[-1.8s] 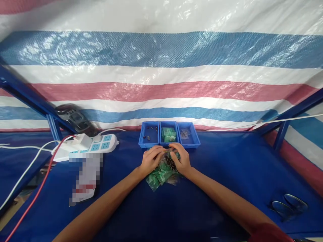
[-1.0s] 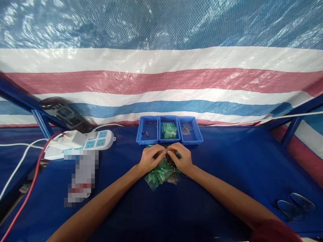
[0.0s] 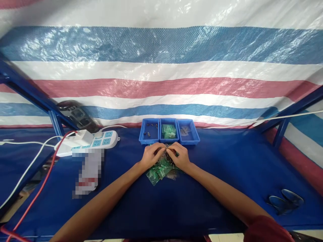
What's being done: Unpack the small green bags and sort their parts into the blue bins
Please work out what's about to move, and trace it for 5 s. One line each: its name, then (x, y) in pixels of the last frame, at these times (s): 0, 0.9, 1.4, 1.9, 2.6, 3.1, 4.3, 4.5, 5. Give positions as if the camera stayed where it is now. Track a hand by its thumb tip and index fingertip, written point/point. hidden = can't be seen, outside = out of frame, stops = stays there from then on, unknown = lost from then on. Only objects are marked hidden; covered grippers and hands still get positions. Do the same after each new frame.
small clear bag of brownish parts: (167, 147) (167, 147) (166, 144) (179, 139) (188, 131) stops
left hand: (164, 150)/(166, 148) (162, 150)/(165, 147) (162, 147)/(161, 140) (160, 146)/(162, 143) (165, 149)/(165, 148) (167, 150)/(165, 151) (166, 151)/(167, 147) (167, 152)/(166, 149) (164, 149)/(166, 149)
right hand: (169, 150)/(167, 151) (172, 148)/(168, 147) (173, 143)/(170, 144) (176, 139)/(177, 139) (170, 143)/(169, 144) (171, 146)/(172, 150) (169, 149)/(169, 151) (171, 147)/(172, 150) (170, 150)/(169, 152)

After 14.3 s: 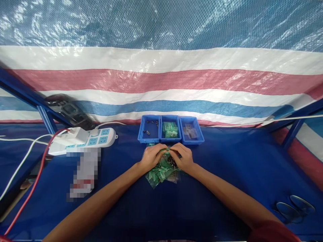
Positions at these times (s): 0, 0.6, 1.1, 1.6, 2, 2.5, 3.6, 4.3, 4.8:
left hand: (166, 152)/(168, 149) (165, 151)/(165, 152) (165, 151)/(166, 151) (166, 152)/(167, 150) (166, 151)/(167, 150) (164, 151)/(162, 153) (166, 151)/(166, 150) (161, 147)/(160, 149) (165, 153)/(167, 150)
right hand: (171, 152)/(169, 151) (171, 151)/(170, 150) (170, 152)/(168, 148) (171, 152)/(174, 158) (171, 153)/(175, 159) (169, 154)/(169, 157) (170, 151)/(168, 152) (176, 146)/(171, 148) (171, 151)/(169, 151)

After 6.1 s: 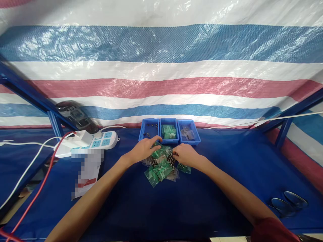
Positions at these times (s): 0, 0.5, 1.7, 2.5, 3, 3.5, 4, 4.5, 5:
left hand: (161, 147)/(163, 142) (163, 147)/(166, 146) (166, 152)/(168, 148) (163, 150)/(166, 149) (164, 152)/(164, 155) (163, 150)/(165, 146) (164, 151)/(165, 149) (163, 151)/(166, 146) (164, 153)/(167, 148)
right hand: (175, 155)/(177, 158) (172, 146)/(172, 148) (171, 149)/(168, 150) (171, 149)/(168, 151) (167, 155)/(166, 151) (170, 151)/(168, 149) stops

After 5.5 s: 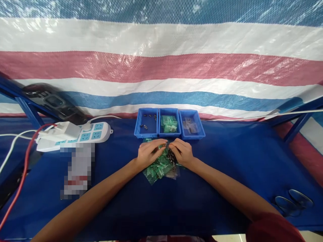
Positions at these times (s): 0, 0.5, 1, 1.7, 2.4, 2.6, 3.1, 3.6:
small clear packet with dark component: (168, 145) (165, 146) (164, 144) (149, 111) (144, 126) stops
left hand: (164, 148)/(167, 144) (161, 149)/(166, 145) (161, 147)/(164, 140) (148, 110)/(146, 109) (142, 122)/(144, 121) stops
right hand: (170, 147)/(168, 149) (166, 152)/(164, 147) (169, 149)/(166, 145) (173, 145)/(166, 145) stops

